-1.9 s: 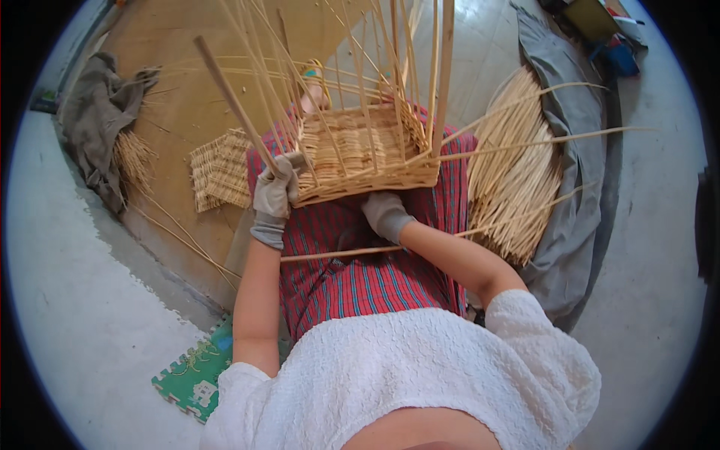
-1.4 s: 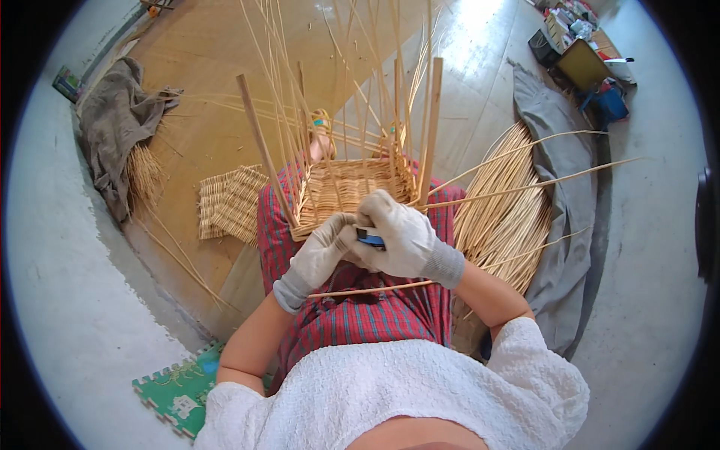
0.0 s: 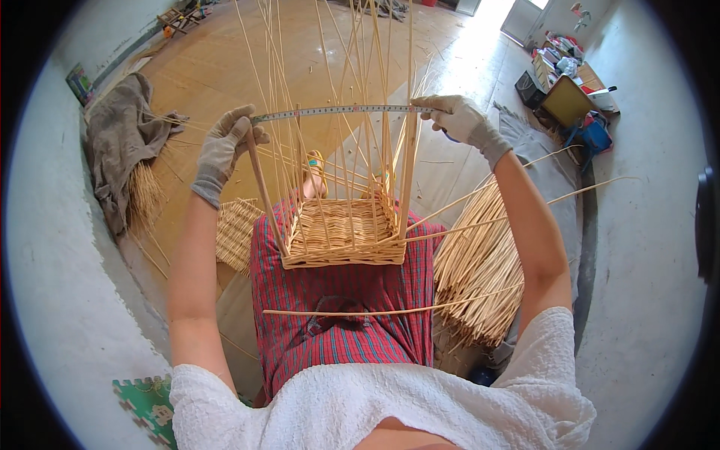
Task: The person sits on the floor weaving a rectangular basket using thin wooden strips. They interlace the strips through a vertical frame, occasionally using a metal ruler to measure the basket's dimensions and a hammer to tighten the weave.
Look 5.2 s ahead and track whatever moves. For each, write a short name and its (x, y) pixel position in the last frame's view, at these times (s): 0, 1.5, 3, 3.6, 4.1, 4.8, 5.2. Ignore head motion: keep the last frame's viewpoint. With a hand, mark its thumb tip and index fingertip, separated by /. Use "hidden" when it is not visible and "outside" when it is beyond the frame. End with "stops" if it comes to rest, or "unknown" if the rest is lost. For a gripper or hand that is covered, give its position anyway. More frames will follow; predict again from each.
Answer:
partly woven wicker basket: (343, 231) (341, 232) (326, 230) (334, 233) (322, 231) (332, 226) (335, 229)
small blue tape measure: (448, 126) (373, 316) (373, 316) (373, 316) (373, 316) (373, 316) hidden
long thin willow strip: (399, 310) (399, 310) (399, 310) (408, 283) (440, 236) (459, 241) (462, 194)
left hand: (245, 119)/(252, 112) (393, 259)/(399, 224) (404, 162)/(404, 166) (325, 291)/(325, 286) (276, 252)/(274, 240) (313, 240)/(314, 243) (324, 253)/(323, 253)
right hand: (436, 116)/(414, 103) (443, 250)/(451, 244) (387, 221)/(397, 214) (331, 305)/(330, 286) (374, 243)/(377, 240) (354, 252)/(359, 252) (354, 238)/(358, 224)

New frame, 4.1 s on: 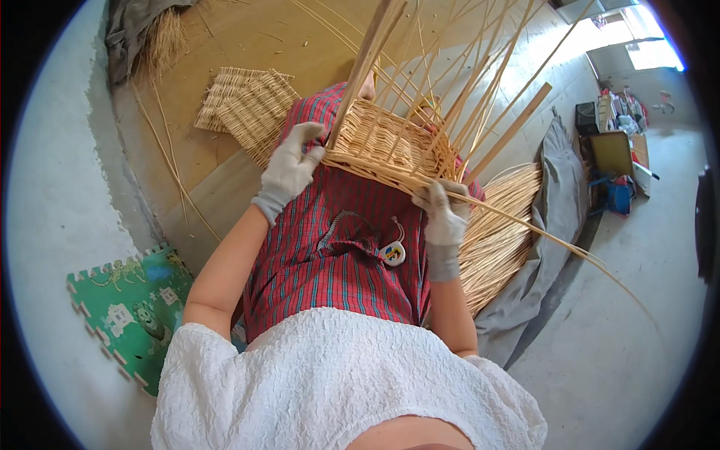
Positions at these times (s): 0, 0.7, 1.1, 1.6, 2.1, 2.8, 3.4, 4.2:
partly woven wicker basket: (388, 146) (393, 144) (392, 148) (391, 150) (398, 152) (398, 156) (403, 156) (410, 163)
long thin willow strip: (495, 210) (497, 219) (519, 180) (517, 193) (514, 195) (435, 106) (498, 213) (498, 213)
left hand: (320, 146)/(321, 131) (367, 149)/(362, 152) (368, 167)/(366, 167) (371, 160)/(362, 165) (374, 148)/(364, 150) (416, 171)/(407, 177) (341, 163)/(352, 132) (398, 243)/(408, 238)
right hand: (437, 185)/(440, 183) (404, 181)/(407, 183) (417, 169)/(428, 157) (460, 177)/(459, 158) (462, 191)/(456, 185) (449, 119)/(465, 95) (413, 189)/(418, 172) (451, 230)/(444, 228)

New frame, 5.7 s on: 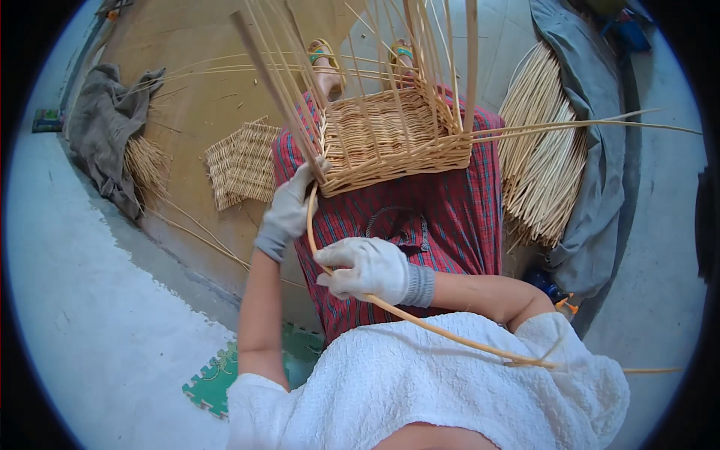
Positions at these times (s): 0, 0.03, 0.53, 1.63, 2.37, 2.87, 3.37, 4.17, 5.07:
partly woven wicker basket: (388, 137) (388, 138) (384, 141) (389, 132) (375, 140) (371, 146) (400, 162) (386, 146) (379, 143)
long thin willow strip: (461, 340) (456, 344) (458, 213) (278, 66) (499, 155) (548, 206) (568, 91) (583, 136) (554, 120)
left hand: (318, 183)/(319, 157) (314, 180)/(318, 156) (273, 152)/(314, 171) (343, 161)/(329, 163) (356, 154)/(325, 159) (349, 156)/(325, 166) (285, 316)/(286, 280) (378, 143)/(367, 144) (392, 146)/(388, 152)
right hand: (330, 289)/(334, 280) (332, 289)/(336, 281) (417, 182)/(425, 182) (289, 79)/(305, 38) (429, 121)/(412, 146) (442, 136)/(427, 155) (387, 248)/(379, 242) (468, 128)/(474, 116) (479, 128)/(466, 111)

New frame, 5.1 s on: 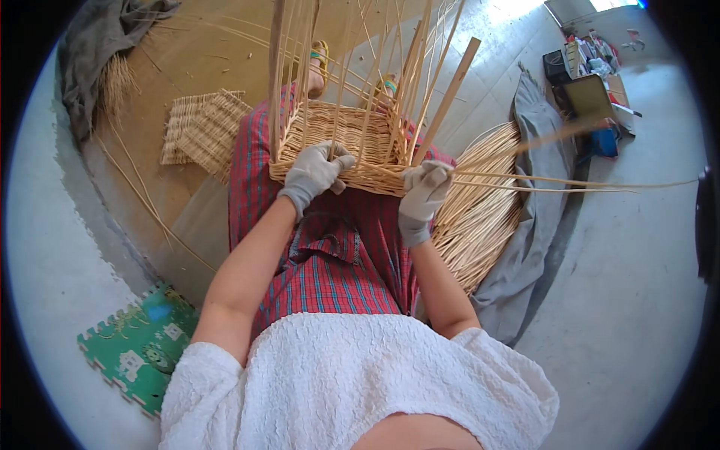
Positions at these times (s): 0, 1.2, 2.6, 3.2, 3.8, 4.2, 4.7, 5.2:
long thin willow strip: (518, 147) (537, 184) hidden hidden hidden hidden hidden hidden
left hand: (354, 155)/(347, 160) (369, 155)/(365, 135) (257, 117)/(265, 113) (335, 182)/(343, 143) (347, 172)/(359, 143) (390, 185)/(387, 158) stops
right hand: (439, 161)/(432, 145) (420, 163)/(434, 133) (378, 201)/(406, 166) (365, 191)/(398, 152) (366, 179)/(391, 154) (415, 83)/(404, 85) (421, 60)/(406, 68) (509, 59)/(496, 59)

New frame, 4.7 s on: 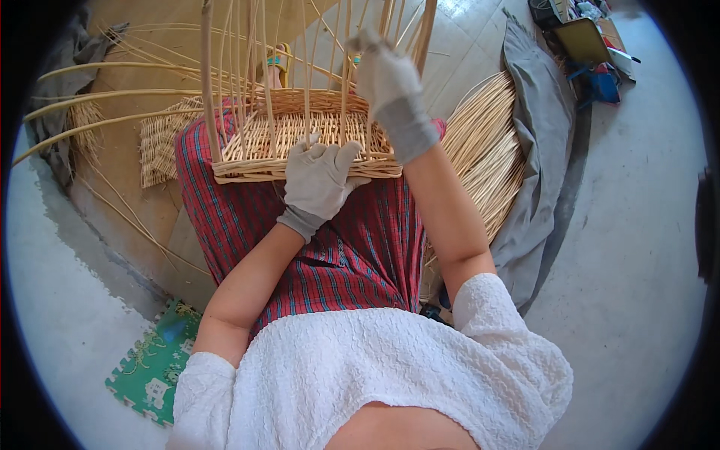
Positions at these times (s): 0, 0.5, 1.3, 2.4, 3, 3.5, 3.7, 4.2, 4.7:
long thin willow strip: hidden hidden hidden (458, 179) (485, 138) (542, 160) (502, 202) (517, 204) (526, 231)
left hand: (362, 180)/(357, 151) (363, 178)/(361, 149) (179, 141)/(220, 157) (326, 201)/(332, 194) (367, 235)/(367, 234) (358, 221)/(351, 222) (340, 207)/(334, 204) (373, 166)/(367, 151) (367, 150)/(369, 157)
right hand: (373, 27)/(357, 39) (485, 8)/(468, 10) (361, 201)/(386, 170) (425, 190)/(429, 191) (395, 225)/(373, 219) (432, 185)/(441, 174) (485, 200)/(494, 194) (470, 190)/(474, 185) (454, 202)/(463, 197)

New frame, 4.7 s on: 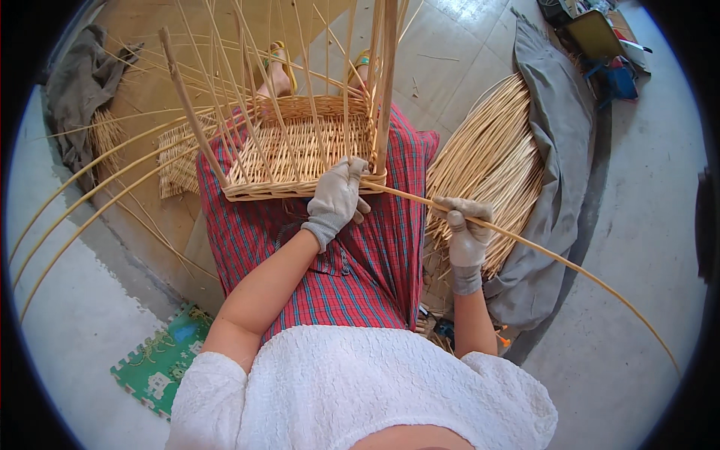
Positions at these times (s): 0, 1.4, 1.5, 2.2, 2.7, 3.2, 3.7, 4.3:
long thin willow strip: (529, 243) (388, 57) (418, 46) (484, 131) stops
left hand: (361, 161)/(365, 168) (365, 161)/(367, 172) (371, 162)/(371, 173) (332, 184)/(349, 150) (332, 189)/(330, 147) (329, 186)/(333, 145) (355, 193)/(364, 149) (383, 191)/(389, 169)
right hand: (450, 212)/(460, 207) (377, 80)/(379, 36) (424, 105)/(429, 80) (348, 191)/(380, 141) (350, 192)/(379, 157) (348, 196)/(368, 154) (417, 143)/(428, 114) (409, 76)/(384, 103)

